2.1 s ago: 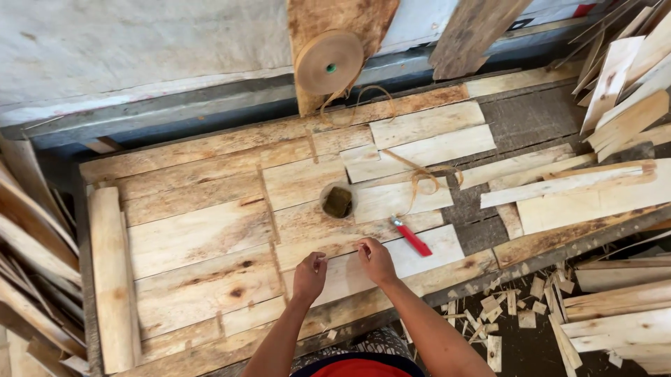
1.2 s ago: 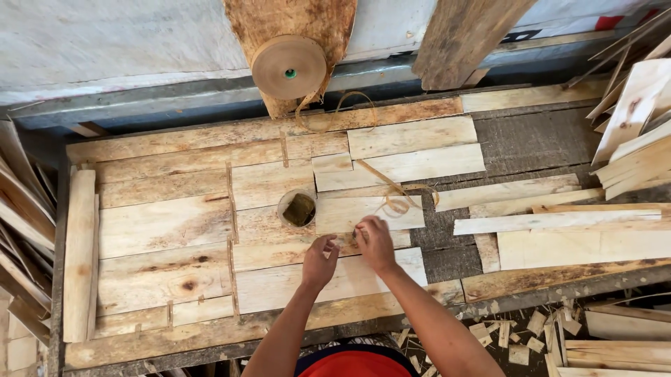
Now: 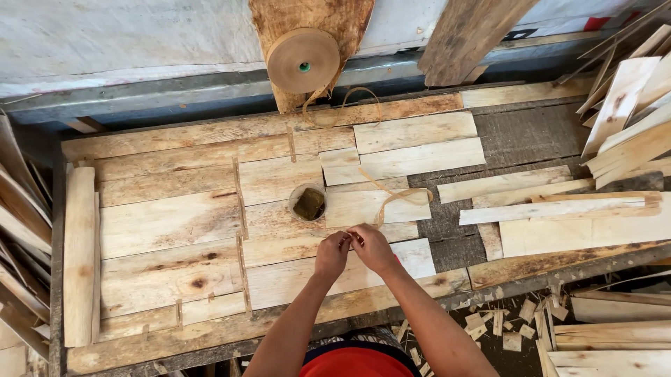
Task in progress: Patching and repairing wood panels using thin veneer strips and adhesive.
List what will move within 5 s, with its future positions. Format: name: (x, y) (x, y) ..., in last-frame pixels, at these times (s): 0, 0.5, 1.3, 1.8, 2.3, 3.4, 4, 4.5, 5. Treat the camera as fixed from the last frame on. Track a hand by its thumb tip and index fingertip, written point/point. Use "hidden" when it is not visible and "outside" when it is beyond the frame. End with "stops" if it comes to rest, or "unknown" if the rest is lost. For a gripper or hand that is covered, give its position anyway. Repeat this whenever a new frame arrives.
short strip of brown paper tape: hidden hidden hidden (348, 229) (345, 234) (260, 215) (272, 218) stops
clear plastic cup with dark sponge: (308, 203) (308, 203) (308, 203) (308, 203) (308, 203) (303, 203) (279, 215) stops
left hand: (348, 240)/(348, 238) (347, 241)/(345, 237) (349, 240)/(347, 241) (339, 234)/(337, 225) (347, 242)/(347, 241) (249, 231)/(251, 230) (263, 228)/(259, 238) stops
right hand: (350, 238)/(348, 231) (349, 240)/(353, 237) (352, 233)/(357, 234) (367, 221)/(362, 222) (360, 225)/(347, 230) (320, 210)/(329, 199) (286, 215)/(304, 202) (266, 222)/(298, 203) (269, 224)/(297, 205)

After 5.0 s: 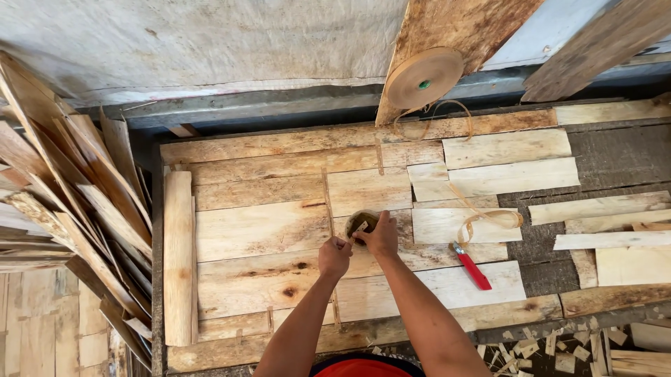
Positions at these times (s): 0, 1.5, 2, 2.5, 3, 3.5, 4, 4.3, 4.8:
short strip of brown paper tape: (359, 230) (305, 234) (268, 232) (266, 203) (260, 181) stops
left hand: (351, 241)/(346, 250) (295, 248)/(295, 252) (264, 248)/(261, 246) (264, 218)/(268, 225) (263, 195)/(266, 200) (259, 191)/(263, 197) stops
right hand: (353, 235)/(381, 217) (314, 218)/(318, 216) (274, 214)/(278, 213) (264, 186)/(269, 186) (255, 163)/(260, 163) (257, 162)/(262, 163) (258, 162)/(263, 163) (257, 162)/(262, 163) (257, 162)/(261, 156)

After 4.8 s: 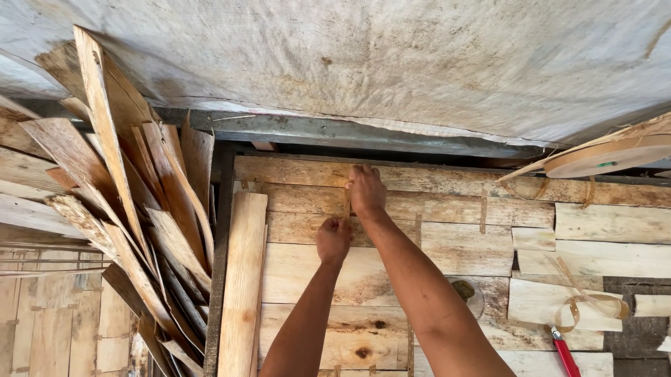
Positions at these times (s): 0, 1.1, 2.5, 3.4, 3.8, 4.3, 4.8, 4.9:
left hand: (345, 220)/(346, 226) (345, 218)/(346, 225) (353, 217)/(350, 221) (342, 227)/(333, 209) (342, 227)/(333, 211) (340, 230)/(337, 221) (338, 229)/(336, 228) (337, 229)/(336, 230)
right hand: (346, 186)/(353, 180) (342, 186)/(357, 177) (342, 190)/(357, 174) (340, 190)/(355, 171) (341, 192)/(356, 173) (343, 181)/(359, 176) (356, 203)/(353, 196) (358, 217)/(355, 200)

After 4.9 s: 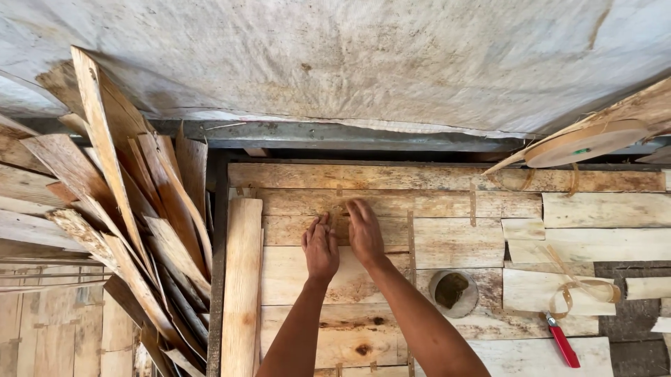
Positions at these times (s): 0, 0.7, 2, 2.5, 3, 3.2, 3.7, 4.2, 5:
right hand: (352, 218)/(348, 201) (340, 236)/(345, 216) (340, 232)/(347, 214) (339, 232)/(345, 213) (340, 207)/(345, 206) (335, 207)/(343, 208) (328, 207)/(342, 211) stops

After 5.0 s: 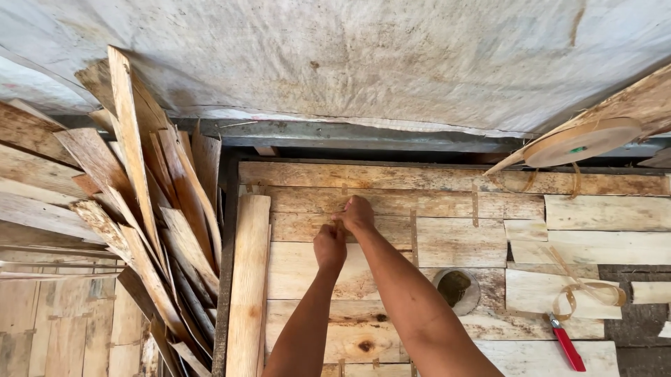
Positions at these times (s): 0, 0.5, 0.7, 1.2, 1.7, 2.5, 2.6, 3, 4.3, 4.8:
short strip of brown paper tape: (339, 224) hidden hidden hidden hidden (349, 262) (360, 277) (403, 298) (450, 284) (449, 283)
clear plastic cup with dark sponge: (456, 290) (456, 290) (456, 290) (456, 290) (456, 290) (456, 290) (456, 290) (456, 290) (446, 278) (447, 280)
left hand: (341, 225)/(337, 233) (339, 240)/(336, 238) (334, 244)/(328, 235) (334, 249)/(328, 236) (333, 249)/(330, 243) (351, 270)/(351, 271) (360, 280)/(360, 282) (405, 295)/(401, 292) (440, 291)/(431, 281) (436, 290)/(431, 280)
right hand: (331, 216)/(347, 211) (332, 216)/(348, 208) (336, 210)/(350, 211) (332, 214)/(350, 211) (332, 209)/(351, 209) (355, 263)/(352, 263) (362, 276)/(364, 276) (413, 293)/(416, 295) (443, 290)/(465, 279) (442, 289)/(469, 280)

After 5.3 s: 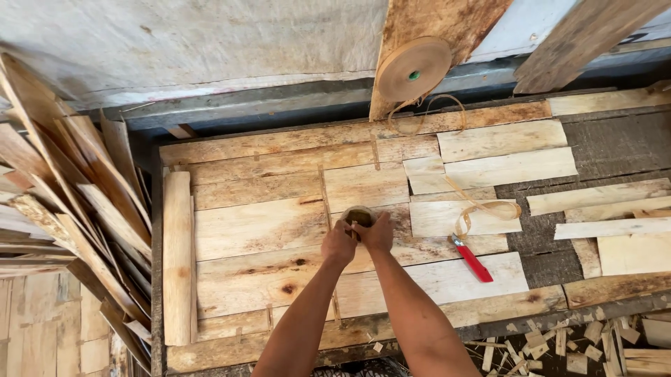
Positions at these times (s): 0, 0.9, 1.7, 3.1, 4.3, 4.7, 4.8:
short strip of brown paper tape: (352, 229) (294, 240) (261, 230) (253, 219) (253, 220) (259, 218) (262, 216)
clear plastic cup with dark sponge: (359, 221) (341, 230) stops
left hand: (352, 238)/(347, 229) (288, 254)/(288, 247) (259, 244)/(261, 246) (251, 229)/(253, 235) (252, 227)/(252, 234) (263, 225)/(262, 230) (275, 232)/(275, 240)
right hand: (352, 227)/(380, 217) (297, 231)/(301, 227) (259, 215)/(264, 215) (253, 205)/(257, 206) (249, 211)/(258, 196) (255, 212)/(264, 197) (256, 213)/(265, 196)

